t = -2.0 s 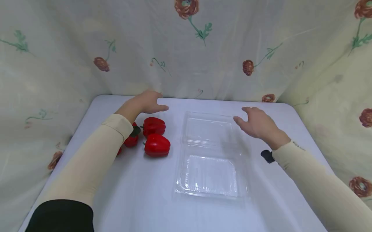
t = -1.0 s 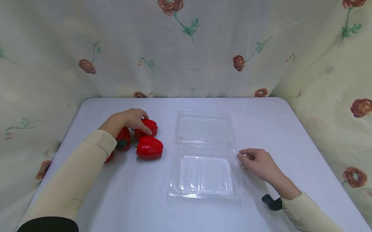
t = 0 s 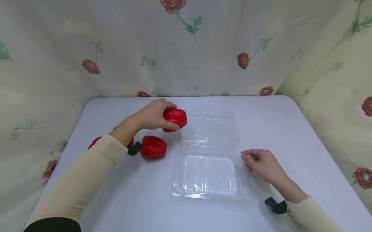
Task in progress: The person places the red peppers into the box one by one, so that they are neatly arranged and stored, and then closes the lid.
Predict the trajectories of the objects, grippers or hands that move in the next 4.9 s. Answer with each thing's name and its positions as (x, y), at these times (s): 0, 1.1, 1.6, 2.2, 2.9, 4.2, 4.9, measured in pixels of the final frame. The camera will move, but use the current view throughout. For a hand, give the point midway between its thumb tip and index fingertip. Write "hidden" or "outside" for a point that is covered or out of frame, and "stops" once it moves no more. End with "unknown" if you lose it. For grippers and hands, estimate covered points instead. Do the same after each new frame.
red bell pepper: (174, 119) (201, 142) (202, 146) (200, 153) (196, 158) stops
left hand: (180, 118) (206, 141) (208, 144) (205, 152) (203, 156) (202, 154) (189, 136)

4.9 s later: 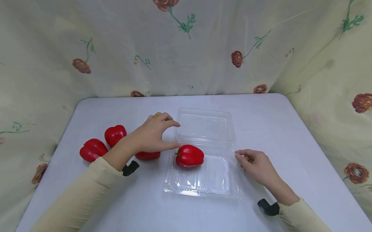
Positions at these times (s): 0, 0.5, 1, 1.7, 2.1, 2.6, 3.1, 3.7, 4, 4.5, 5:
red bell pepper: (148, 153) (148, 153) (151, 148) (156, 141) (168, 139) (189, 141) (209, 146) (224, 153) (227, 156) (223, 160) (222, 160)
left hand: (184, 136) (168, 141) (158, 148) (163, 142) (174, 140) (193, 142) (212, 147) (226, 152) (231, 156) (228, 160) (228, 159)

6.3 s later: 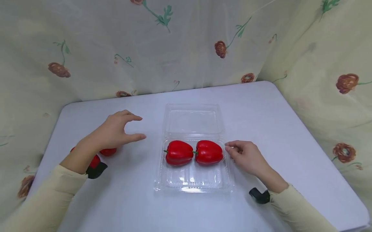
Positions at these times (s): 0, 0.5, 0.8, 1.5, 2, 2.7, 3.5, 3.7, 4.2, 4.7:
red bell pepper: (92, 161) (92, 161) (92, 161) (81, 157) (82, 157) (75, 152) (94, 141) (106, 140) (129, 144) (145, 146)
left hand: (151, 128) (112, 137) (93, 144) (97, 154) (100, 156) (92, 150) (112, 141) (121, 139) (142, 143) (156, 144)

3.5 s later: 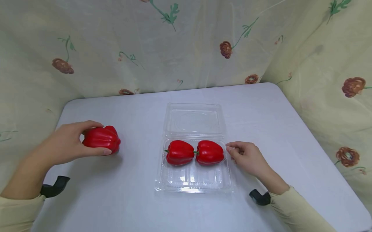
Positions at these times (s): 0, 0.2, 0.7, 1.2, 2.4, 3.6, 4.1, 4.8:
red bell pepper: (100, 139) (111, 139) (134, 143) (150, 145) (179, 164) (181, 171) (178, 172) (177, 171)
left hand: (115, 139) (124, 138) (146, 142) (160, 144) (186, 159) (188, 168) (184, 166) (184, 166)

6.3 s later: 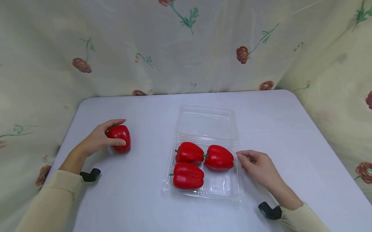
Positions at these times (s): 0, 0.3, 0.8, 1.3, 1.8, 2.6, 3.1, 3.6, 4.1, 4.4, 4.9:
red bell pepper: (119, 139) (119, 140) (117, 147) (132, 142) (165, 141) (214, 154) (227, 173) (223, 178) (219, 180) stops
left hand: (133, 130) (133, 135) (127, 143) (141, 138) (172, 138) (220, 151) (230, 168) (227, 174) (225, 176) (221, 176) (221, 170)

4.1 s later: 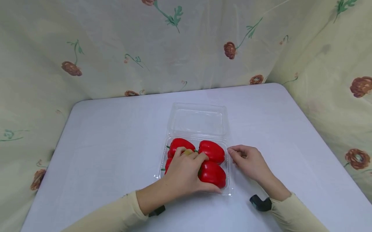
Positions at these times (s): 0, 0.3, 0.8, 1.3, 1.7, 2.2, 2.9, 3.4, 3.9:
clear plastic clamshell box: (196, 148) (196, 148) (196, 148) (196, 148) (196, 148) (196, 149) (195, 144) (194, 150) (193, 162)
left hand: (216, 170) (213, 170) (212, 164) (188, 129) (175, 119) (176, 119) (174, 115) (169, 123) (164, 146)
right hand: (229, 149) (229, 149) (229, 149) (233, 142) (231, 126) (228, 121) (231, 115) (240, 125) (237, 146)

